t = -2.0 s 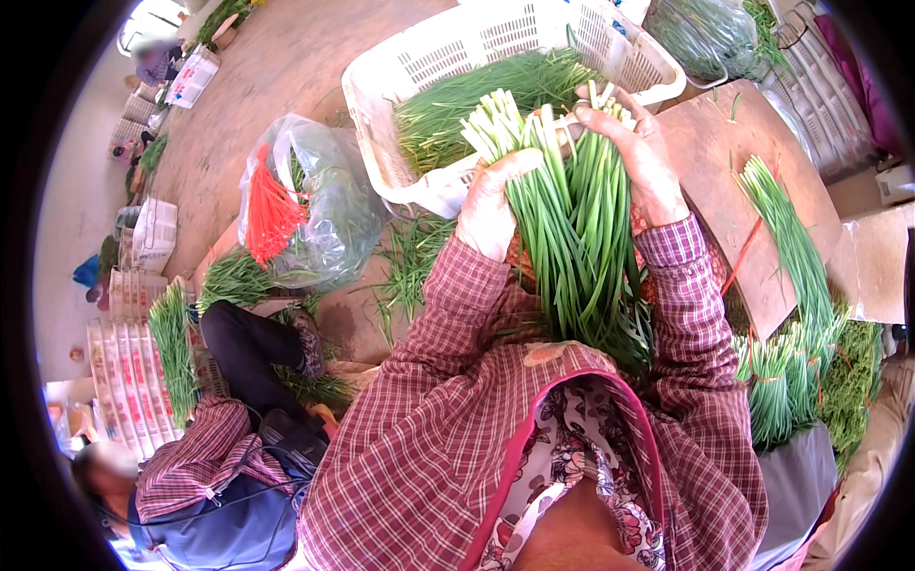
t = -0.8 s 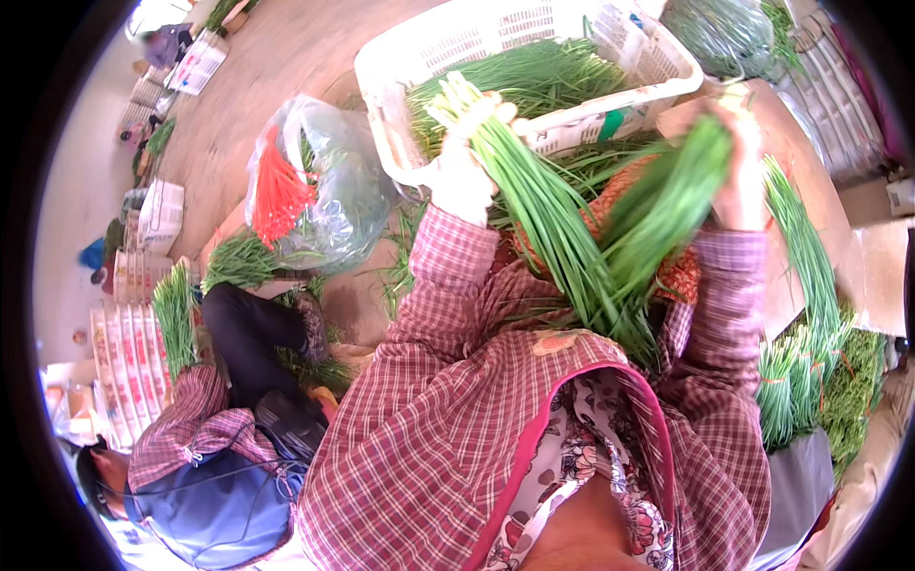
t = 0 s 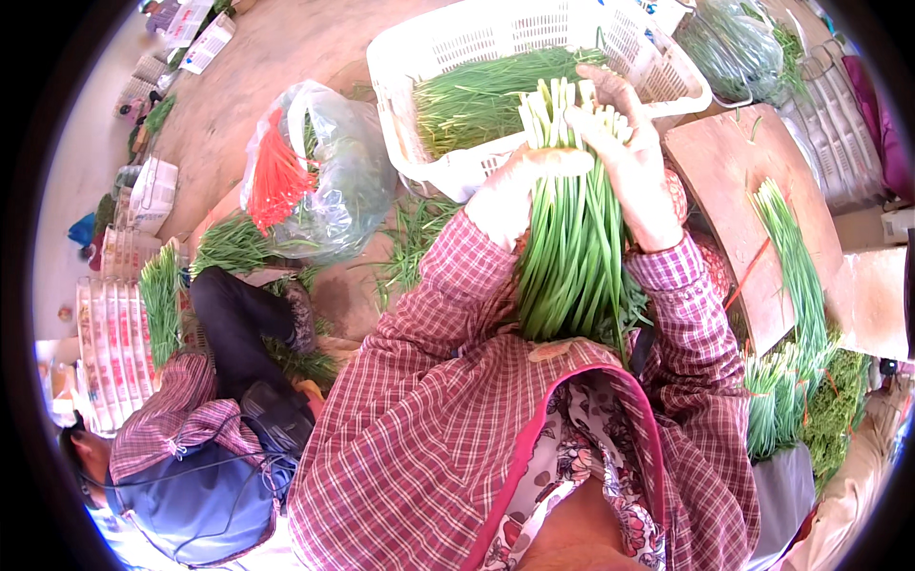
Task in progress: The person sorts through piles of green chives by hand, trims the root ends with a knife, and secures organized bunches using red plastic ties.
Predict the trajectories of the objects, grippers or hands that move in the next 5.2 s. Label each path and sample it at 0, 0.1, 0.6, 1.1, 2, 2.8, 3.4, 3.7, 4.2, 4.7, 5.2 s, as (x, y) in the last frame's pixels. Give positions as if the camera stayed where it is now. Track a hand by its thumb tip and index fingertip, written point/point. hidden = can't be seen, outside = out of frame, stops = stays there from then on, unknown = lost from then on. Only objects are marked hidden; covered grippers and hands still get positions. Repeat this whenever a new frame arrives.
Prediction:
large bunch of green chives: (575, 221) (577, 225) (583, 247) (591, 238) (593, 240) (580, 243) (480, 123) (437, 75) (473, 63) (458, 24) (603, 219)
left hand: (570, 154)/(590, 135) (579, 164)/(600, 145) (582, 165)/(597, 160) (615, 154)/(625, 154) (580, 99)/(624, 127) (604, 172)/(633, 132) outside outside outside (625, 51)/(655, 9) (657, 346)/(657, 340)
right hand: (571, 114)/(584, 68) (589, 103)/(598, 55) (568, 147)/(555, 140) (609, 116)/(600, 104) (591, 131)/(598, 123) (604, 203)/(616, 212) (567, 160)/(567, 119) (644, 171)/(646, 156) (511, 155)/(511, 138) (588, 194)/(595, 183) (721, 250)/(720, 249)

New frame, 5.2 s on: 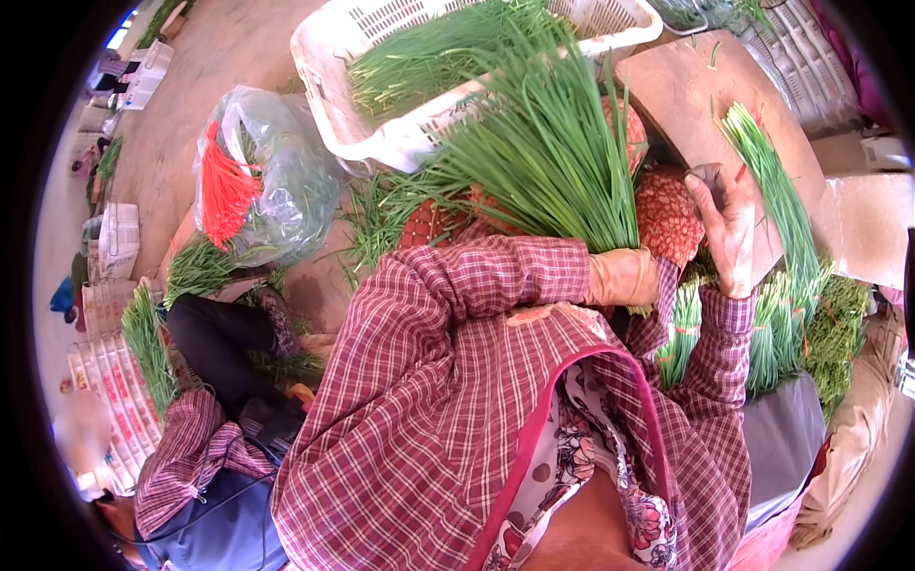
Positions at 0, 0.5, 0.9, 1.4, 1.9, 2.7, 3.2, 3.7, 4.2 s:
large bunch of green chives: (560, 164) (547, 149) (549, 147) (548, 169) (550, 162) (567, 160) (566, 159) (659, 177) (875, 177)
left hand: (640, 289)/(639, 283) (657, 279)/(670, 264) (657, 270)/(667, 244) (649, 299)/(678, 278) (623, 294)/(625, 291) (629, 299)/(630, 286) (632, 302)/(628, 292) (696, 230)/(716, 202) unknown
right hand: (693, 180)/(693, 179) (527, 199)/(522, 182) (532, 202)/(533, 192) (505, 137)/(502, 126) (536, 114)/(540, 103) (578, 34)/(573, 31) (589, 15)/(601, 2) (762, 85)/(733, 28) unknown

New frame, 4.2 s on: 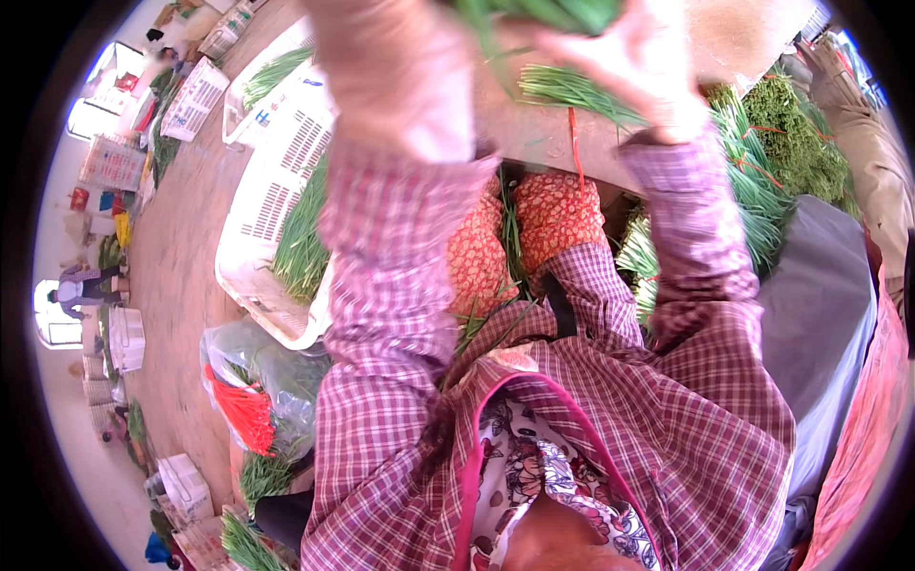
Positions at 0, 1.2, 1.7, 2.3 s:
large bunch of green chives: (543, 14) (602, 142) (616, 135) (611, 135)
right hand: (522, 13)/outside (580, 75)/(597, 71) (619, 5)/(611, 8) (581, 86)/(585, 84)

